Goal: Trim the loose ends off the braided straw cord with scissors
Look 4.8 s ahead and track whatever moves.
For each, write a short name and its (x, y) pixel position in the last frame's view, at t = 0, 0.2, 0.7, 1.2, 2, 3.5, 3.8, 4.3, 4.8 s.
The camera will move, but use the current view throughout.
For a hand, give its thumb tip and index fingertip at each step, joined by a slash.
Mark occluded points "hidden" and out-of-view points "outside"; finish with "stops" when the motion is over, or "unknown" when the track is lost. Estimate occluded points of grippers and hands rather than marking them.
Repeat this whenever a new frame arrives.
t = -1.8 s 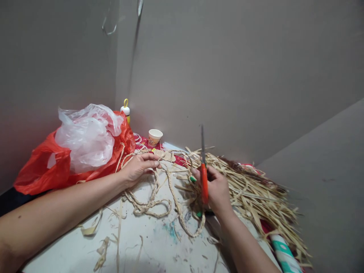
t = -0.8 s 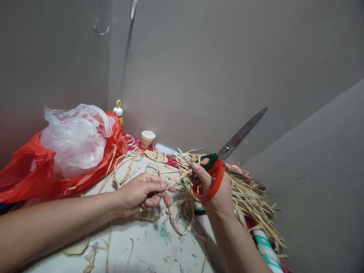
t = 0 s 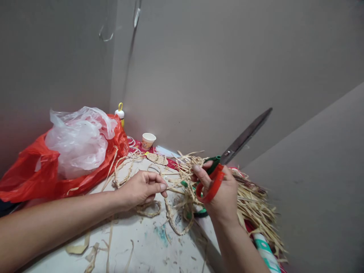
scissors with orange and green handles: (223, 160) (215, 162) (194, 170) (187, 167) (180, 174) (186, 169) (183, 169) (197, 166) (212, 162)
braided straw cord: (172, 193) (171, 197) (172, 202) (158, 190) (154, 188) (157, 188) (165, 195) (166, 190) (170, 191)
left hand: (170, 187)/(165, 189) (173, 188)/(168, 190) (178, 203)/(175, 201) (163, 171)/(162, 169) (152, 160)/(155, 164) (151, 165)/(155, 159) (164, 188)/(166, 170) (166, 183)/(169, 188) (170, 187)/(168, 185)
right hand: (194, 167)/(203, 167) (188, 169)/(197, 169) (174, 176)/(183, 176) (175, 175)/(182, 177) (178, 183)/(183, 180) (176, 176)/(184, 180) (168, 178)/(174, 178) (176, 175)/(183, 174) (187, 169)/(195, 169)

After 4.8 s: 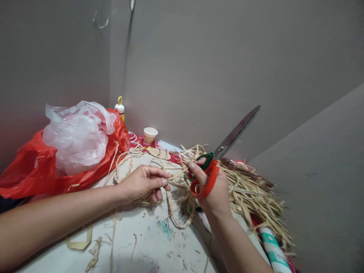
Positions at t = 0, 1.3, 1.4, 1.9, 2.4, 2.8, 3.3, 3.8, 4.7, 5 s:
scissors with orange and green handles: (216, 155) (177, 170) (177, 170) (177, 172) (177, 171) (196, 159) (203, 158) (284, 154) (206, 161) (208, 161)
braided straw cord: (172, 186) (158, 180) (157, 180) (157, 183) (158, 183) (166, 181) (169, 187) (171, 181) (170, 187) (169, 185)
left hand: (172, 182)/(170, 180) (151, 157)/(154, 156) (151, 157)/(154, 157) (151, 157)/(154, 157) (151, 156)/(154, 155) (163, 171)/(166, 168) (168, 182)/(172, 186) (155, 185)/(151, 192) (171, 183)/(167, 194) (165, 188)/(160, 200)
right hand: (190, 162)/(198, 163) (175, 179)/(184, 174) (175, 180)/(185, 176) (174, 181)/(188, 182) (174, 180)/(186, 183) (181, 167)/(184, 171) (180, 168)/(186, 167) (233, 154)/(242, 157) (180, 168)/(184, 168) (184, 166)/(188, 168)

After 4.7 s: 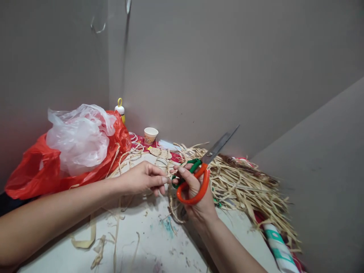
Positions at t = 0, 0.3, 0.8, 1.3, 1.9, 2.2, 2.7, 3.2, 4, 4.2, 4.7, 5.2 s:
scissors with orange and green handles: (206, 159) (208, 159) (214, 156) (202, 160) (204, 160) (198, 160) (191, 162) (211, 154) (187, 166) (182, 168) (178, 166) (178, 166)
braided straw cord: (171, 186) (170, 184) (169, 182) (168, 185) (170, 183) (168, 175) (168, 180) (172, 180) (167, 172) stops
left hand: (172, 181)/(168, 192) (166, 187)/(161, 198) (166, 181)/(169, 179) (174, 177)/(169, 184) (174, 180)/(169, 180) (167, 176)/(165, 177) (165, 179)/(167, 181) (172, 175)/(174, 184) (161, 160)/(162, 159) (157, 153)/(159, 151) (154, 152)/(156, 147) (153, 152)/(155, 147)
right hand: (180, 167)/(184, 167) (184, 164)/(189, 166) (187, 165)/(193, 164) (176, 173)/(181, 170) (177, 172)/(182, 169) (174, 170)/(180, 171) (169, 174)/(176, 173) (184, 164)/(190, 164) unknown

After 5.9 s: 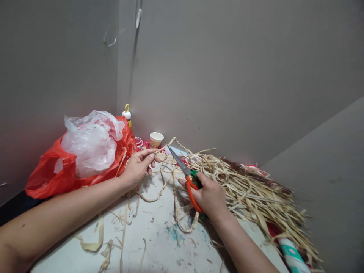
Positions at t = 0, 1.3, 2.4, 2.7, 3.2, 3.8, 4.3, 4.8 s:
scissors with orange and green handles: (188, 172) (182, 173) (183, 173) (182, 174) (182, 174) (208, 164) (227, 162) (222, 160)
braided straw cord: (171, 177) (170, 179) (170, 180) (170, 180) (170, 180) (177, 190) (178, 187) (179, 187)
left hand: (158, 155)/(160, 152) (158, 161)/(159, 158) (158, 162)/(159, 158) (158, 161)/(159, 157) (158, 161)/(160, 157) (180, 186)/(176, 181) (177, 187)/(183, 182) (182, 185)/(181, 190)
right hand: (184, 179)/(193, 182) (181, 181)/(193, 183) (182, 181)/(192, 178) (181, 182)/(192, 182) (180, 182)/(192, 184) (183, 177)/(189, 174) (196, 169)/(204, 168) (194, 170)/(201, 168)

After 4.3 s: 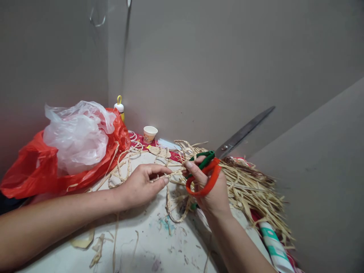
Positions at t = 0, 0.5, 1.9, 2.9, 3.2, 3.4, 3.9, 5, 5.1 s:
scissors with orange and green handles: (219, 154) (214, 153) (175, 164) (181, 165) (180, 165) (178, 164) (174, 165) (176, 165) (178, 165)
braided straw cord: (171, 180) (171, 180) (158, 174) (159, 174) (160, 173) (161, 173) (161, 176) (160, 172) (160, 171)
left hand: (169, 180)/(175, 175) (175, 178)/(174, 183) (151, 145)/(147, 151) (151, 151)/(152, 147) (151, 148)/(152, 149) (150, 148)/(151, 148) stops
right hand: (188, 162)/(196, 161) (186, 163)/(194, 161) (172, 175)/(181, 168) (177, 173)/(184, 173) (178, 174)/(184, 171) (177, 174)/(182, 168) (172, 176)/(182, 170) (174, 174)/(183, 175) (176, 173)/(184, 174)

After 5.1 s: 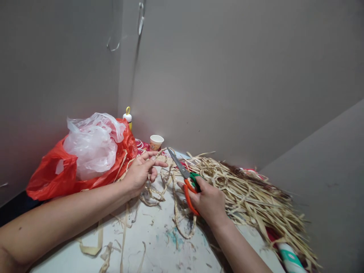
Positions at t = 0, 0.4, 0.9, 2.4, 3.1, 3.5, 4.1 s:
scissors with orange and green handles: (186, 175) (181, 176) (179, 178) (208, 167) (222, 167) (203, 171) (181, 175)
braided straw cord: (168, 180) (167, 182) (167, 184) (176, 190) (178, 191) (168, 180) (165, 183)
left hand: (158, 158)/(158, 155) (159, 157)/(157, 156) (159, 157)/(156, 157) (175, 186)/(177, 179) (177, 185)/(176, 185) (164, 161)/(164, 162) (157, 155)/(158, 155)
right hand: (183, 183)/(191, 184) (180, 186)/(188, 183) (179, 186)/(186, 186) (186, 176)/(190, 176) (192, 174)/(200, 174) (186, 178)/(194, 181) (182, 186)/(189, 185)

